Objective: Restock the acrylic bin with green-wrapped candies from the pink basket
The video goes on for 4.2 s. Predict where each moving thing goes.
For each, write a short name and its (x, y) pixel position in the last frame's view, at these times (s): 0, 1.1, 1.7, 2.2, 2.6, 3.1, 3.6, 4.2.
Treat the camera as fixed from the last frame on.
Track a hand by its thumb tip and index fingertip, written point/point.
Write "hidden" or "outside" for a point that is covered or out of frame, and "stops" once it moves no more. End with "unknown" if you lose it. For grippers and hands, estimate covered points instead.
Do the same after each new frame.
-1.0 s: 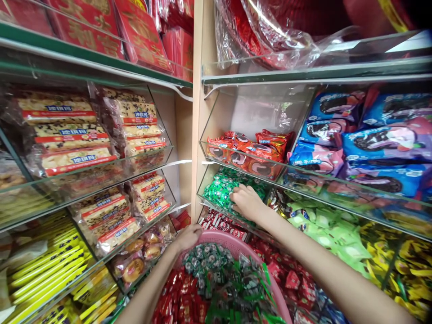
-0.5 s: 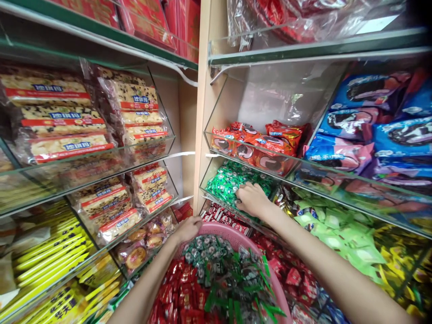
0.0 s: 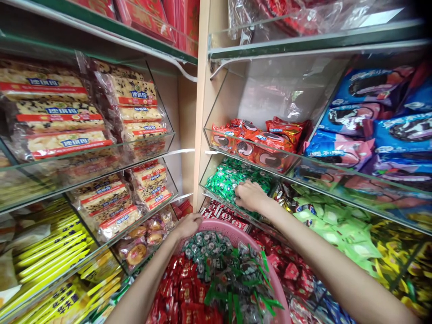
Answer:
pink plastic basket: (216, 281) hidden (209, 287) (215, 274) (215, 272) (214, 277) stops
right hand: (239, 200)/(240, 199) (234, 202)/(237, 200) (223, 245)/(225, 238) (225, 250)/(226, 248) (237, 201)/(237, 202) (240, 191)/(242, 191) (246, 187)/(245, 191) (215, 230)/(218, 236)

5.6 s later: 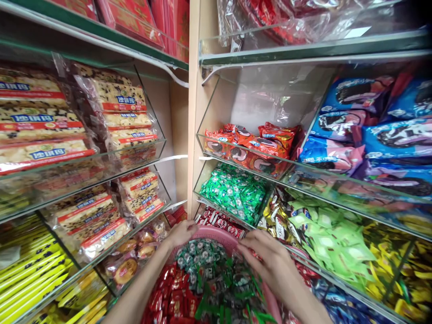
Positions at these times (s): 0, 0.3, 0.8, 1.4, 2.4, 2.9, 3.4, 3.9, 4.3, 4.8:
right hand: (242, 248)/(236, 246) (251, 203)/(250, 207) (250, 200)/(249, 206) (236, 194)/(237, 195) (227, 197)/(227, 202) unknown

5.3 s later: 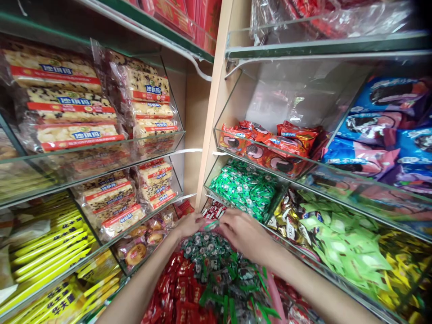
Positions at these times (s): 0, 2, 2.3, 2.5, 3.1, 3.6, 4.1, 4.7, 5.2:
pink plastic basket: (215, 282) (213, 272) (213, 272) (213, 272) (212, 271) (213, 271) (212, 271) (213, 275) (212, 281)

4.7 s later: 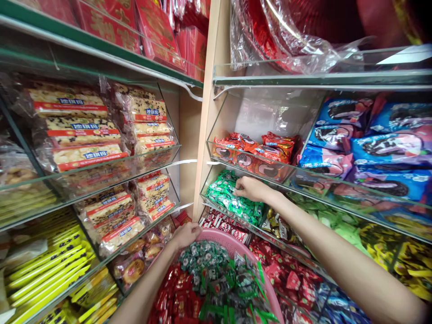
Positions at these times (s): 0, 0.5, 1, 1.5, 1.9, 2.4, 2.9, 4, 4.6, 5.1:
right hand: (234, 194)/(237, 192) (208, 253)/(209, 249) (212, 241)/(214, 234) (236, 198)/(231, 192) (235, 199)/(232, 192) (219, 218)/(219, 211) (219, 248)/(219, 243) (224, 189)/(227, 190) (231, 187)/(233, 189) (216, 217)/(221, 224)

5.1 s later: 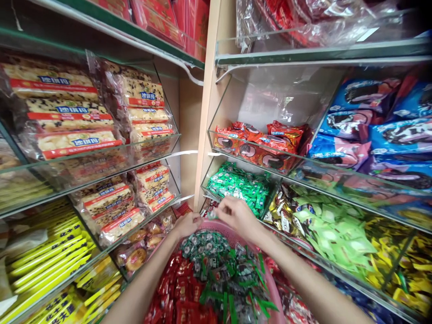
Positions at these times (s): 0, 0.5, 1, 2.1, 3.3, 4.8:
right hand: (217, 208)/(222, 216) (215, 224)/(218, 234) (229, 190)/(228, 195) (224, 190)/(228, 193) (210, 232)/(215, 236) (229, 190)/(228, 193)

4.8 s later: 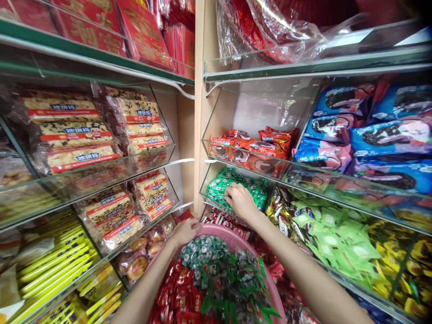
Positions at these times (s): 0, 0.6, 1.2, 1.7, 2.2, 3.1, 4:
right hand: (227, 196)/(226, 199) (218, 229)/(218, 234) (230, 242)/(226, 246) (222, 230)/(218, 232) (236, 192)/(234, 197) (234, 187)/(233, 190) (205, 230)/(201, 232)

